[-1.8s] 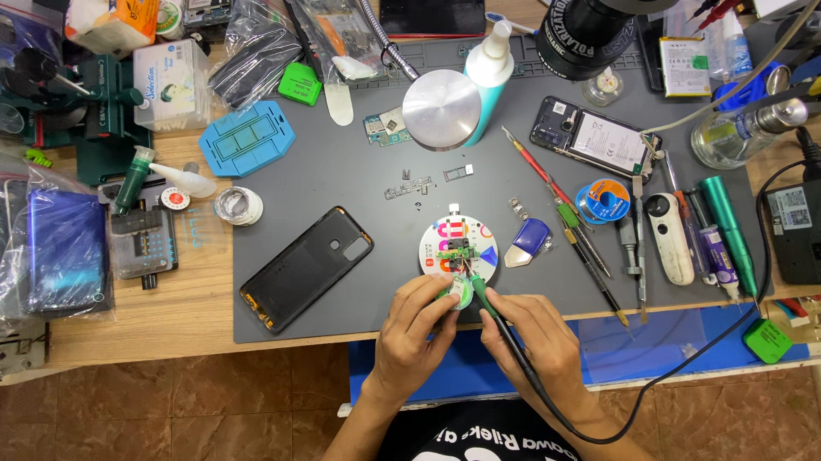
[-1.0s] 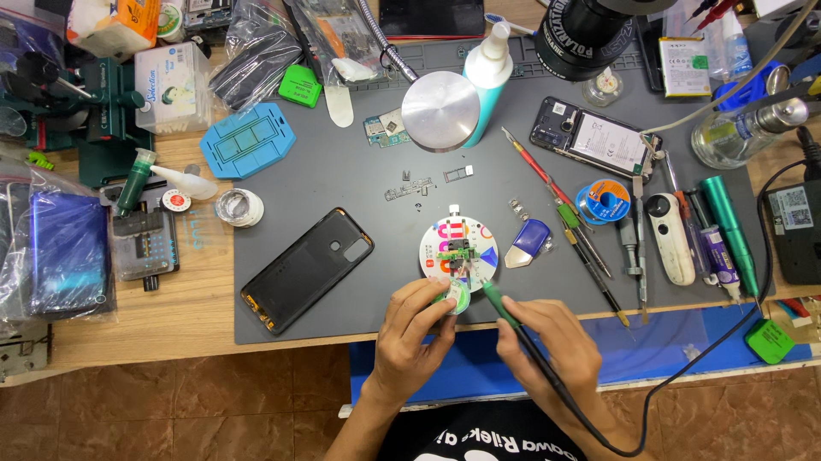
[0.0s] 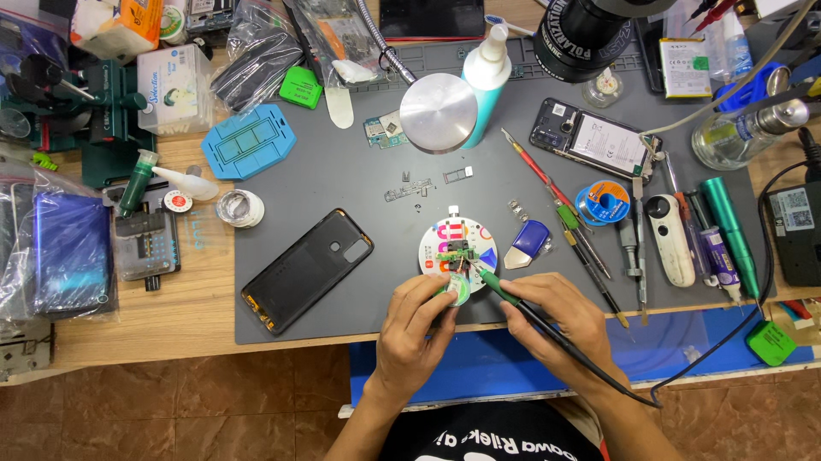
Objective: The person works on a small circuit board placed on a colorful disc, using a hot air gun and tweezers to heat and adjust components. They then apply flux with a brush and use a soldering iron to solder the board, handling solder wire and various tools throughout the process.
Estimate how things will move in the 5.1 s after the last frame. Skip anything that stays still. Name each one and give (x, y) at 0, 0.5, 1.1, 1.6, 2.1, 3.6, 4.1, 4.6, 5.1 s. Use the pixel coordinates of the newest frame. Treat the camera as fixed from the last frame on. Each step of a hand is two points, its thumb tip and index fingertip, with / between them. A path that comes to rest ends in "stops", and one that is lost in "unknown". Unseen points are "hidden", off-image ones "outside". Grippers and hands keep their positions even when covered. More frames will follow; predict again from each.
soldering iron with green grip: (526, 311) (526, 307) (527, 299) (525, 303) (509, 316) outside outside hidden hidden
small green spool of solder wick: (457, 289) (459, 290) (458, 290) (460, 293) (459, 294) (556, 295) (571, 293) (558, 294) (558, 294)
left hand: (452, 305)/(452, 294) (453, 305)/(453, 294) (454, 307)/(453, 294) (455, 307)/(454, 296) (455, 310)/(454, 296) (553, 321)/(564, 304) (573, 313)/(580, 305) (515, 282)/(517, 270) (142, 199)/(132, 183)
right hand: (505, 305)/(502, 285) (505, 302)/(501, 284) (509, 299)/(505, 280) (505, 300)/(501, 282) (492, 309)/(491, 289) outside outside outside/(817, 300) (427, 405)/(431, 398)

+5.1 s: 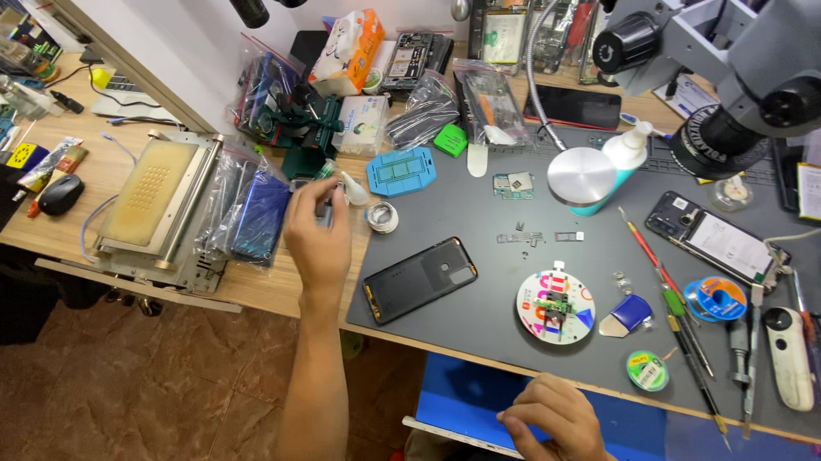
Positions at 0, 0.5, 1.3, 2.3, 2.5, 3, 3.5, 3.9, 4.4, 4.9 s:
white cotton swab: hidden hidden hidden (564, 328) (632, 318) (795, 293) outside (791, 300) (594, 338) (561, 317)
left hand: (337, 192)/(336, 179) (378, 149)/(367, 131) (390, 147)/(371, 118) (554, 347)/(560, 350) (577, 334)/(583, 312) (504, 300)/(512, 288) (505, 302)/(512, 288) (517, 308)/(522, 285) (546, 348)/(540, 276) (557, 350)/(540, 276)
right hand: (505, 419)/(506, 418) (456, 365)/(460, 369) (468, 364)/(478, 372) (578, 338)/(564, 329) (798, 333)/(787, 319) outside outside outside (591, 347)/(592, 338) (568, 323)/(568, 316)

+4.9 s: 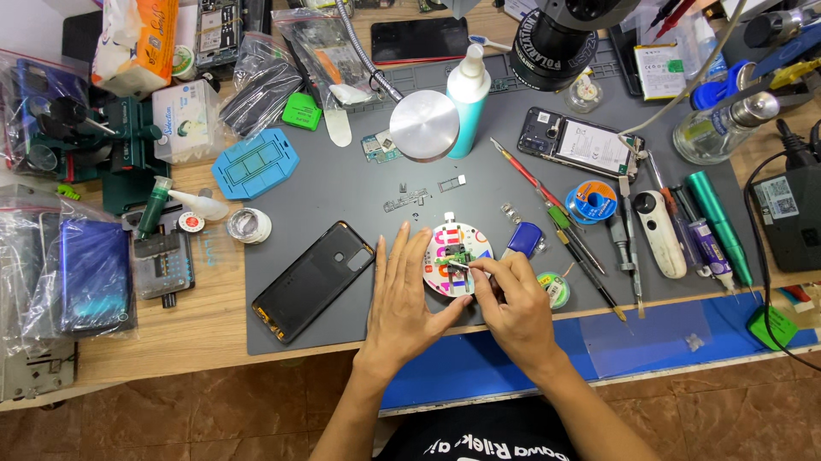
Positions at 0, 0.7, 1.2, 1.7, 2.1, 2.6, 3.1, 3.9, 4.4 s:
right hand: (475, 270)/(472, 263) (483, 268)/(479, 263) (484, 267)/(482, 264) (484, 261)/(481, 258) (486, 258)/(484, 256) (481, 255)/(479, 251) stops

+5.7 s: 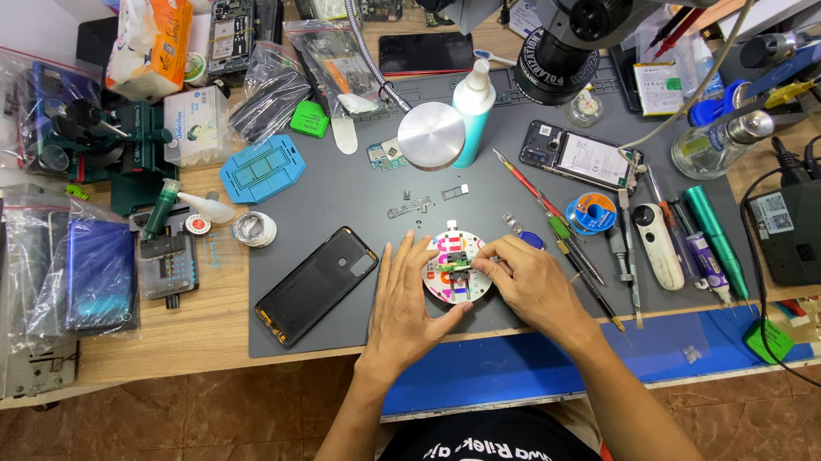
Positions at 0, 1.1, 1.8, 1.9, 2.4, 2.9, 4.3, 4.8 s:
white cotton swab: (470, 268) (475, 267) (469, 262) (467, 269) (472, 266) (471, 272) (551, 223) (537, 202)
small blue and white pry tool: (531, 239) (531, 239) (531, 239) (531, 239) (531, 239) (531, 239) (531, 239) (501, 267)
left hand: (472, 306)/(439, 249) (472, 307)/(440, 258) (472, 306)/(444, 262) (472, 306)/(444, 263) (472, 305)/(444, 262) (472, 306)/(445, 262) (464, 305)/(419, 248) (452, 296)/(414, 248)
right hand: (476, 262)/(480, 264) (482, 259)/(483, 262) (474, 255)/(479, 259) (472, 259)/(476, 263) (479, 261)/(482, 264) (479, 262)/(477, 269) (570, 239)/(556, 233) (499, 248)/(495, 225)

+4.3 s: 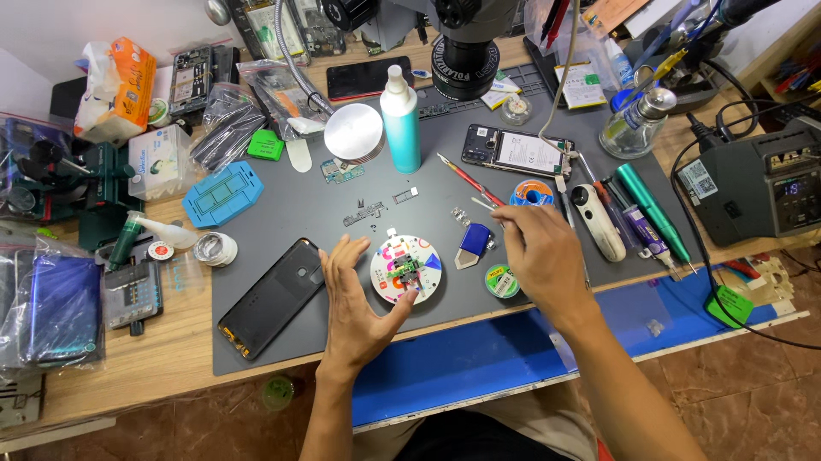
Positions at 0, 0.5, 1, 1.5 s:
white cotton swab: (491, 207) (478, 192) stops
clear plastic strip of small metal connectors: (460, 216) (458, 216) (456, 216) (393, 269)
small blue and white pry tool: (472, 245) (444, 250) (434, 247) (434, 247)
left hand: (417, 295)/(368, 244) (405, 288)/(364, 245) (395, 285)/(364, 247) (389, 286)/(385, 269)
right hand: (509, 219)/(495, 215) (447, 237)/(442, 218) (477, 233)/(471, 230) (397, 270)/(396, 251)

